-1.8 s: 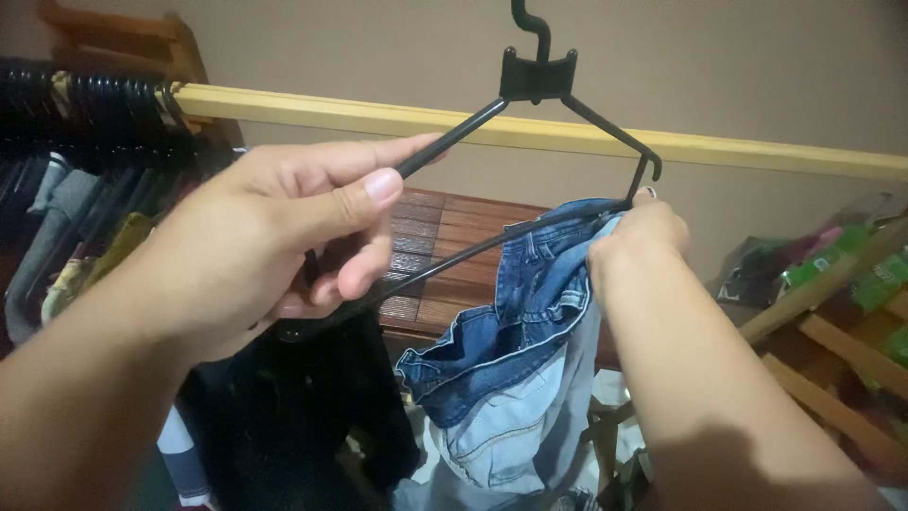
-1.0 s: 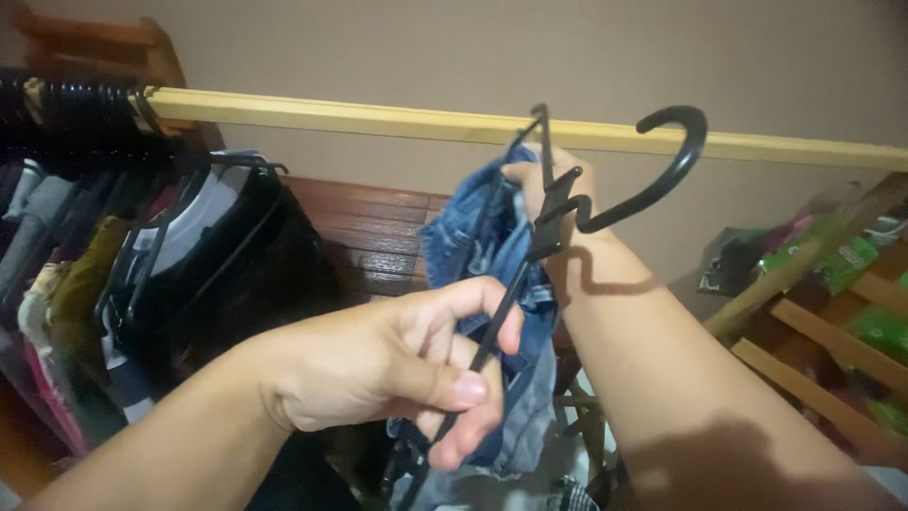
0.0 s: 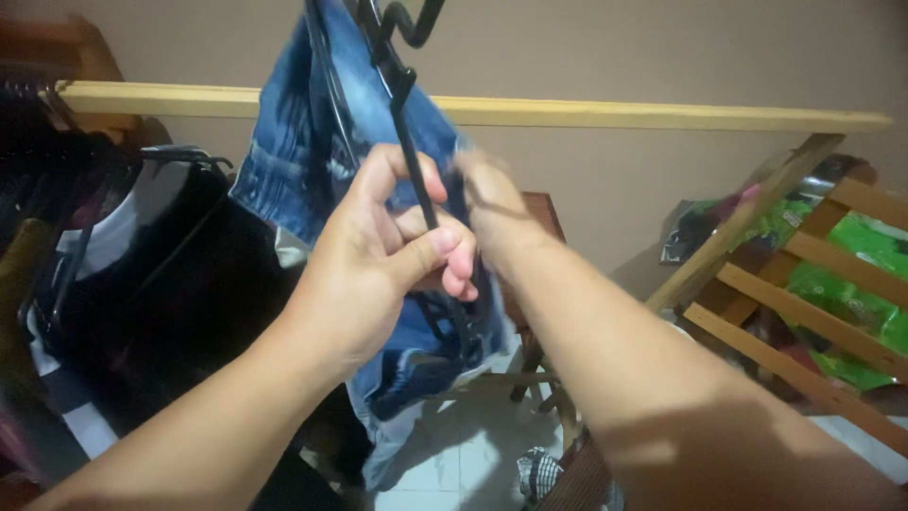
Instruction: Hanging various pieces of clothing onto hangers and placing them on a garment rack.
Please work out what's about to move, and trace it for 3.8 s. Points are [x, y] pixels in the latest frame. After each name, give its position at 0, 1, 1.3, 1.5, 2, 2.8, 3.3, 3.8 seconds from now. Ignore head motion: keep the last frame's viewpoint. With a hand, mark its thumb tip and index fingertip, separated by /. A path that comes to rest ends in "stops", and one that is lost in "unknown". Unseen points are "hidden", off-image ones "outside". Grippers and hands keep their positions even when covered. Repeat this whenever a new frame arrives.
blue jeans: [383, 284] [352, 291] [347, 295] [348, 293] [357, 292] [358, 307] [373, 317] [377, 318]
black plastic hanger: [397, 128] [315, 75] [304, 62] [294, 56] [288, 26] [219, 60] [175, 78] [176, 72]
left hand: [455, 232]/[436, 193] [387, 125]/[346, 94] [376, 97]/[326, 58] [368, 100]/[312, 61] [342, 13]/outside [354, 28]/outside [355, 69]/[298, 56] [343, 47]/[287, 32]
right hand: [457, 154]/[436, 166] [465, 199]/[457, 221] [463, 265]/[438, 218] [475, 237]/[438, 206] [490, 173]/[447, 165] [470, 193]/[431, 200] [464, 213]/[425, 223] [467, 169]/[428, 168]

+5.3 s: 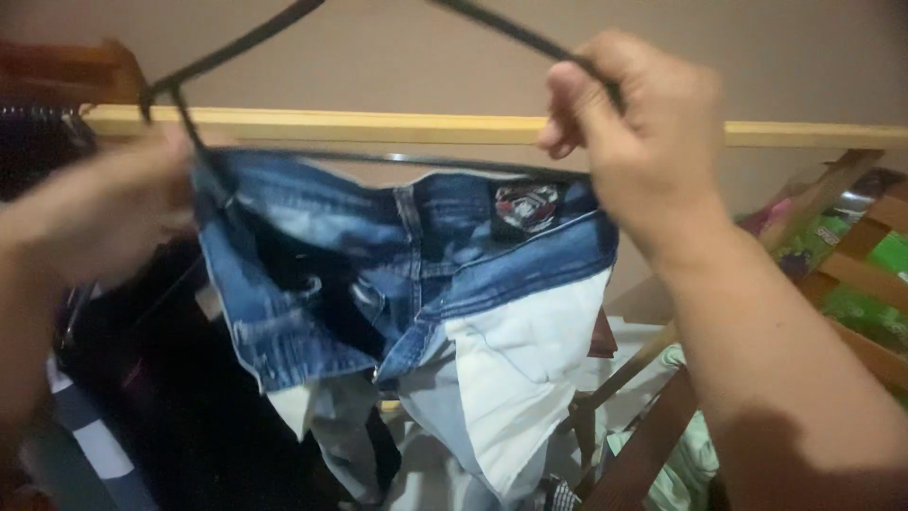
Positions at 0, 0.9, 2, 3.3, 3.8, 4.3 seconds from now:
blue jeans: [411, 312] [408, 296] [410, 363] [346, 365] [338, 364] [316, 381]
black plastic hanger: [390, 71] [402, 58] [367, 154] [312, 204] [316, 200] [306, 192]
left hand: [195, 144]/[236, 152] [221, 135]/[250, 151] [350, 179]/[360, 182] [318, 176]/[339, 196] [325, 195]/[331, 234] [271, 240]/[251, 210]
right hand: [557, 68]/[551, 92] [595, 67]/[588, 90] [446, 185]/[443, 193] [281, 138]/[309, 65] [305, 152]/[312, 103] [291, 207]/[355, 143]

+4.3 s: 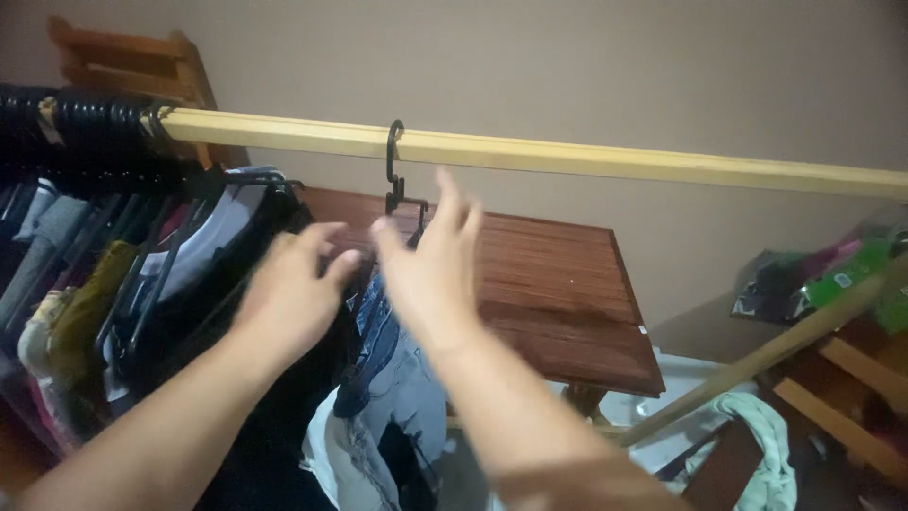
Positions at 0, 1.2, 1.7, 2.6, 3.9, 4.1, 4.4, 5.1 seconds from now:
blue jeans: [380, 405] [380, 405] [324, 411] [302, 361] [604, 450] stops
black plastic hanger: [393, 213] [300, 212] [295, 209] [279, 215] [297, 181] stops
left hand: [352, 256]/[333, 223] [213, 309]/[199, 222] [233, 291]/[221, 224] [244, 264]/[257, 203] [516, 420]/[525, 409] [610, 481]/[616, 482] outside outside
right hand: [379, 227]/[446, 167] [275, 310]/[303, 221] [254, 313]/[309, 219] [223, 313]/[286, 228] [539, 440]/[533, 435] [609, 510]/[605, 505] outside outside

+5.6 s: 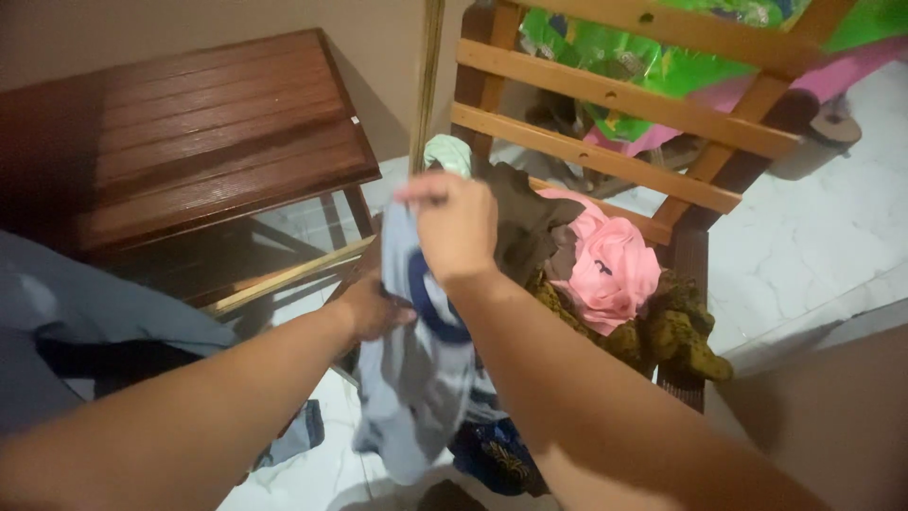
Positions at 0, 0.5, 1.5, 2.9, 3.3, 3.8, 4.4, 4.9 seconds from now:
light blue shirt with navy trim: [411, 348] [421, 245] [80, 252] outside outside outside outside outside
left hand: [413, 313]/[413, 270] [412, 126]/[434, 138] outside outside outside outside outside outside
right hand: [413, 208]/[395, 197] [422, 133]/[460, 149] outside outside outside outside outside outside

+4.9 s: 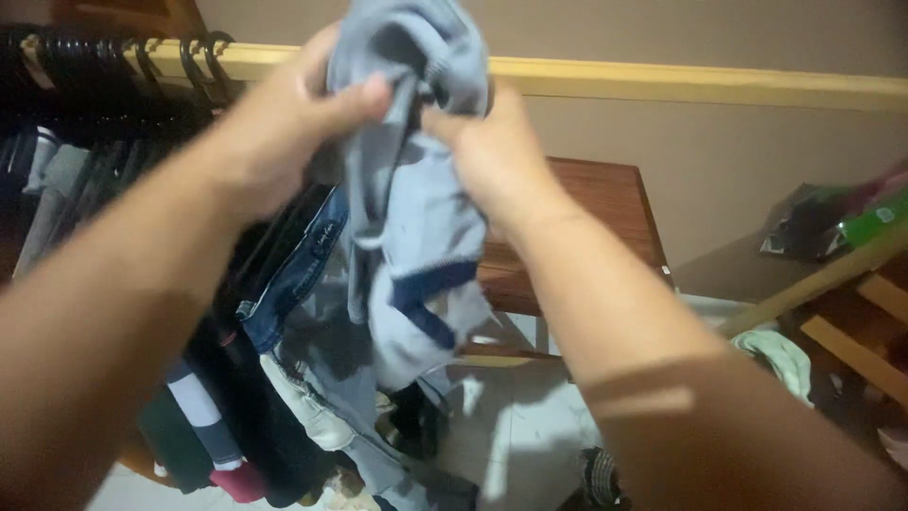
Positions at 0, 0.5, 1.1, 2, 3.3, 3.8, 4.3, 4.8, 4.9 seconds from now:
light blue shirt with navy trim: [411, 199] [478, 196] [392, 235] [430, 297] [375, 264] [335, 254] [276, 283] [297, 270] [301, 271]
left hand: [387, 108]/[391, 59] [367, 252]/[371, 264] [338, 59]/[371, 92] [379, 90]/[395, 106] [376, 129]/[370, 115] [200, 119]/[215, 115] outside outside outside
right hand: [406, 128]/[408, 88] [520, 79]/[524, 25] [360, 204]/[378, 78] [416, 48]/[391, 92] [391, 180]/[382, 160] [299, 89]/[302, 66] [128, 161]/[76, 136] [168, 171]/[137, 148] [171, 170]/[141, 146]

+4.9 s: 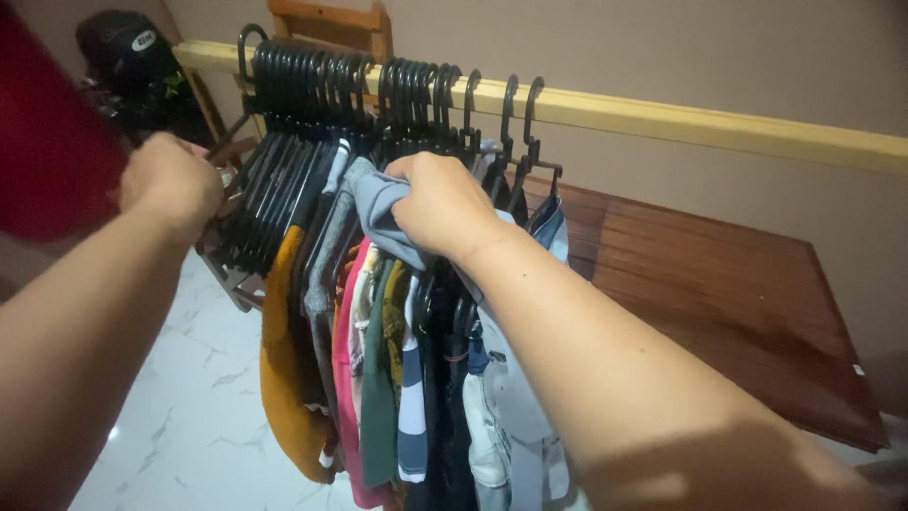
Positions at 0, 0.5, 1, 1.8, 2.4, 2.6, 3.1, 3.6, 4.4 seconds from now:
light blue shirt with navy trim: [490, 312] [490, 321] [506, 292] [690, 334] [760, 394] [745, 406] [727, 392] [740, 376] [778, 390]
black plastic hanger: [227, 156] [211, 132] [181, 170] [603, 119] [650, 122] [692, 159] [620, 261] [675, 329] [606, 327]
left hand: [206, 174]/[202, 164] [164, 123]/[175, 129] [175, 190]/[185, 180] [648, 199]/[613, 126] [629, 189]/[657, 149] [681, 247]/[680, 201] [527, 211]/[490, 248] [625, 317]/[616, 325] [620, 289]/[608, 272]
right hand: [405, 201]/[382, 176] [417, 188]/[400, 171] [494, 117]/[484, 142] [784, 80]/[694, 88] [809, 254]/[767, 248] [809, 211]/[760, 228] [798, 271]/[764, 283] [820, 206]/[790, 225] [668, 241]/[638, 250]

